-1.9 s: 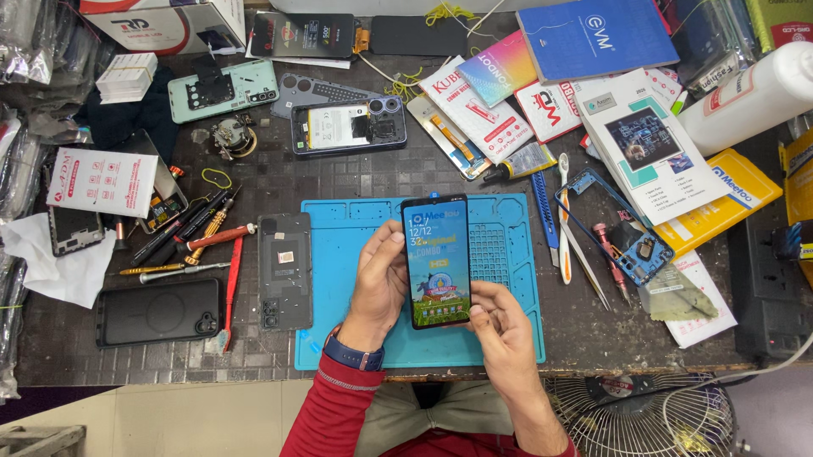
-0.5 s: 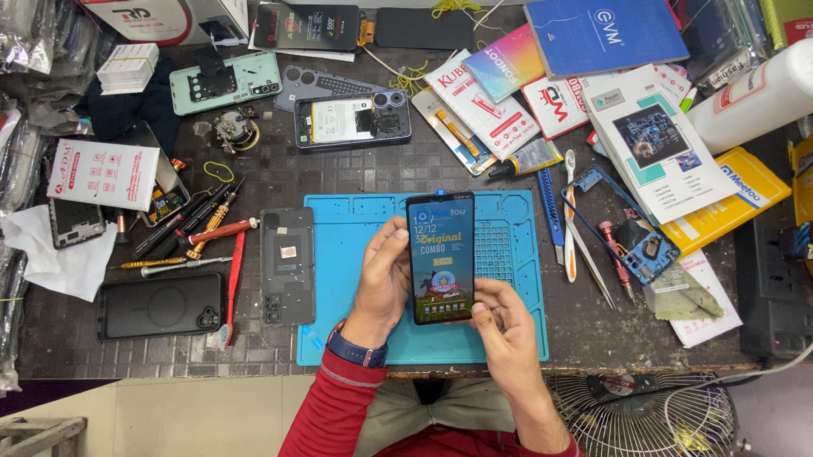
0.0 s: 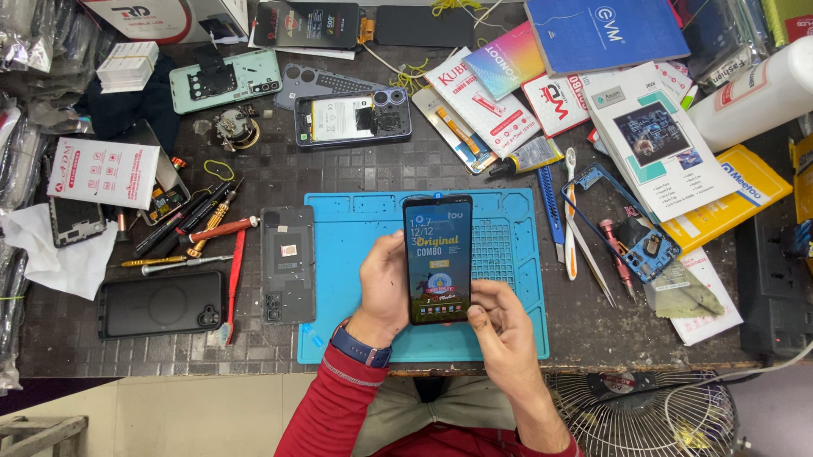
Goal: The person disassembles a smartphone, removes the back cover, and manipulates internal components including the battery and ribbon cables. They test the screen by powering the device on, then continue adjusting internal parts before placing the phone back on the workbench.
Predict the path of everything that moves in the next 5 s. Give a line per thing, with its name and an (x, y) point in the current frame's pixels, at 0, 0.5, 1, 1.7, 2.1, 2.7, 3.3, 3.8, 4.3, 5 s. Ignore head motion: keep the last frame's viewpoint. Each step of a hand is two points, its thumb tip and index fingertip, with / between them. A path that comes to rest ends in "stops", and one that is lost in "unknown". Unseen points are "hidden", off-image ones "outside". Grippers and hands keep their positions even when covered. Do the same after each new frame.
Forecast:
smartphone with back cover removed: (440, 260) (440, 260) (439, 261) (439, 262) (442, 265) (445, 265) (452, 275) (454, 277) (455, 273) (450, 270)
left hand: (398, 229)/(442, 225) (400, 227)/(472, 232) (399, 229)/(471, 234) (400, 230)/(471, 234) (405, 235)/(457, 234) (408, 236)/(468, 233) (428, 250)/(478, 255) (432, 253)/(485, 250) (424, 240)/(482, 248) (414, 229)/(471, 229)
right hand: (470, 305)/(465, 286) (471, 306)/(469, 287) (471, 307)/(468, 289) (469, 300)/(498, 267) (447, 258)/(469, 208) (463, 292)/(463, 263) (478, 239)/(480, 217) (487, 239)/(493, 228) (489, 242)/(493, 229) (486, 218)/(482, 209)

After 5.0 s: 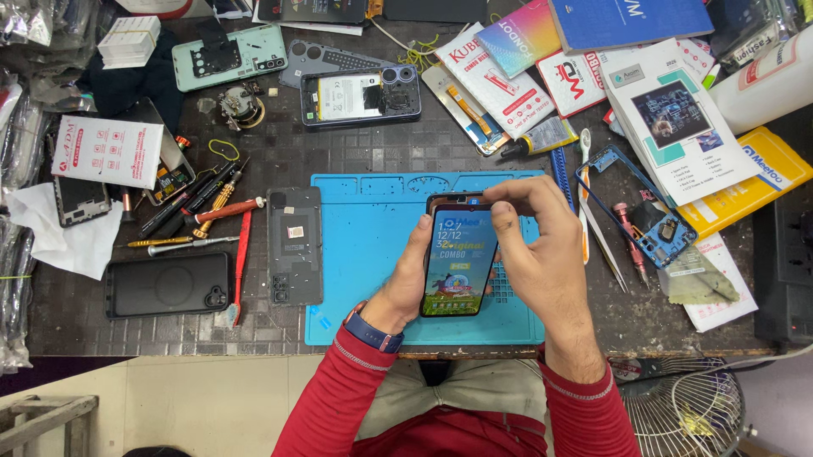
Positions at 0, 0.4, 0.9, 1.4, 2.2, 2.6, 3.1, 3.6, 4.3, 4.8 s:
left hand: (422, 215)/(480, 215) (415, 211)/(478, 216) (413, 208)/(473, 207) (419, 213)/(474, 214) (413, 208)/(476, 208) stops
right hand: (496, 204)/(493, 194) (488, 234)/(492, 190) (469, 249)/(493, 194) (472, 232)/(493, 187) (486, 225)/(491, 185) (456, 300)/(508, 188) (479, 260)/(496, 197) (458, 303)/(514, 191) (460, 298)/(499, 205) (494, 224)/(498, 196)

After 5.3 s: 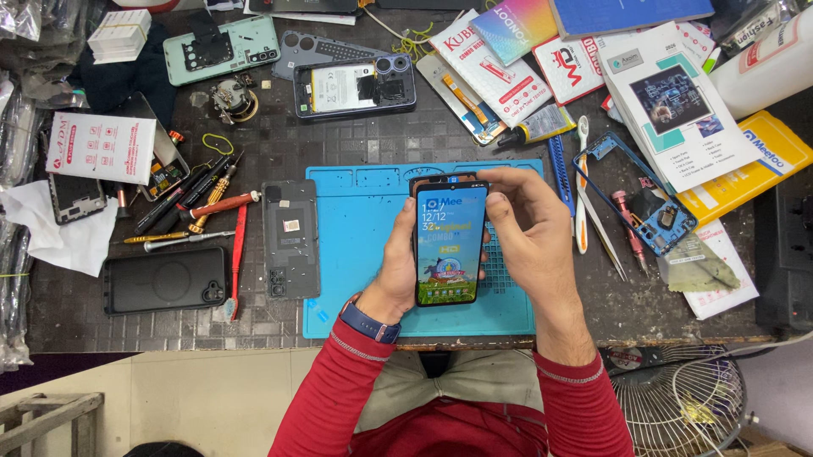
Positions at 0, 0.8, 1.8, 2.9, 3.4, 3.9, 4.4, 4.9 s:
smartphone with back cover removed: (450, 242) (437, 234) (437, 233) (433, 236) stops
left hand: (406, 197)/(473, 201) (392, 190)/(463, 196) (392, 190)/(464, 196) (387, 191)/(459, 194) (386, 192)/(457, 197) (380, 193)/(451, 194) (379, 192)/(452, 193) (382, 192)/(459, 199)
right hand: (486, 194)/(481, 176) (508, 207)/(502, 205) (506, 207)/(499, 205) (495, 220)/(488, 215) (487, 231)/(483, 223) (476, 272)/(479, 259) stops

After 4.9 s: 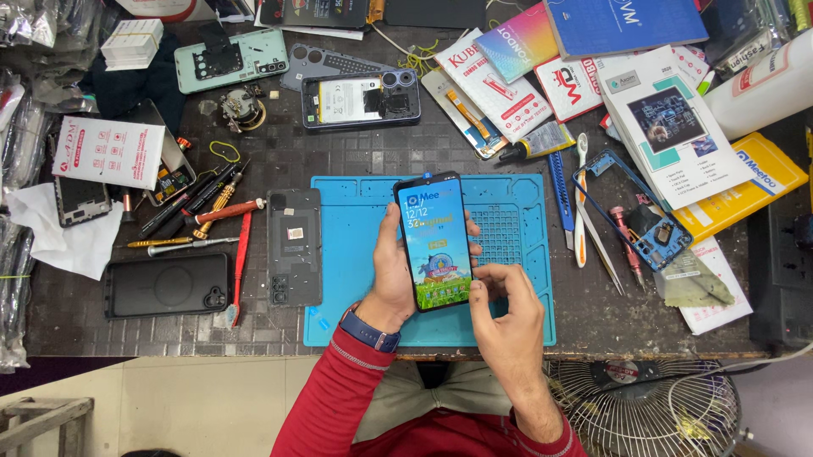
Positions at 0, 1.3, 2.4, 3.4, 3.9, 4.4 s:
left hand: (388, 201)/(464, 210) (385, 208)/(431, 196) (371, 207)/(461, 191) (375, 205)/(459, 192) (385, 221)/(454, 195) (389, 232)/(453, 197)
right hand: (475, 284)/(479, 274) (468, 308)/(490, 272) (477, 321)/(489, 322) (465, 310)/(473, 294) (450, 309)/(468, 282) (449, 305)/(472, 283)

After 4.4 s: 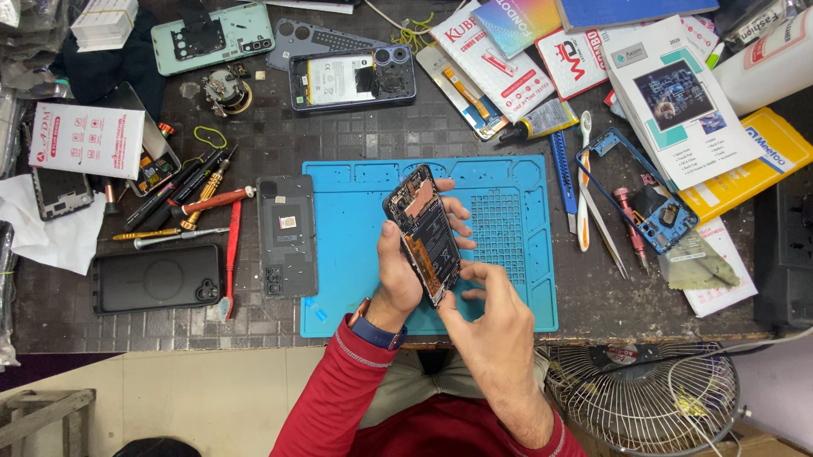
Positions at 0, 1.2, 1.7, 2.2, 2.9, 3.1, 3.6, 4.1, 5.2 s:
smartphone with back cover removed: (423, 236) (421, 234) (423, 233) (411, 231) (405, 231) (406, 231) stops
metal tweezers: (603, 232) (603, 232) (603, 232) (603, 232) (603, 230) (609, 232) (577, 272) (535, 274) (538, 264)
left hand: (383, 222)/(449, 183) (380, 219)/(443, 183) (381, 218)/(441, 182) (358, 203)/(429, 177) (349, 193)/(423, 173) (351, 192)/(426, 173) (358, 191)/(436, 176) stops
right hand: (446, 294)/(470, 272) (446, 294)/(469, 269) (450, 292)/(473, 274) (454, 297)/(483, 270) (605, 251)/(621, 236) (613, 260)/(620, 240) (532, 278)/(543, 262) (498, 279)/(507, 264) (502, 273)/(507, 259)

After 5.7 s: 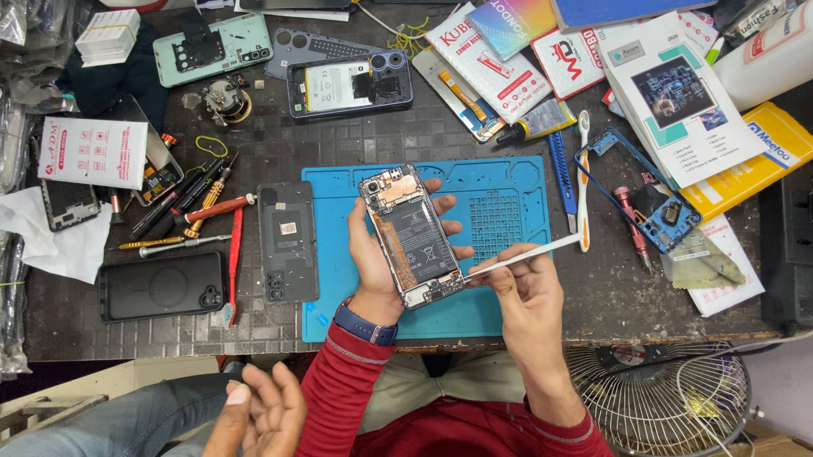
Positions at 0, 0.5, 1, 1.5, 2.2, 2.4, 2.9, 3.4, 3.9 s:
smartphone with back cover removed: (412, 236) (396, 233) (253, 290) (26, 414) hidden hidden hidden hidden hidden
metal tweezers: (523, 256) (587, 259) (613, 241) (617, 244) (617, 246) (616, 245) (616, 242) stops
left hand: (361, 193)/(436, 181) (337, 197)/(411, 170) (158, 282)/(249, 219) outside outside/(3, 353) outside/(13, 350) (14, 367)/(93, 320) (170, 271)/(196, 246) (269, 253)/(288, 238)
right hand: (498, 268)/(500, 256) (560, 262)/(566, 251) (601, 253)/(600, 225) (603, 257)/(605, 223) (604, 258)/(608, 224) (603, 257)/(607, 223) (602, 255)/(606, 222) (602, 258)/(621, 219) (605, 257)/(623, 219)

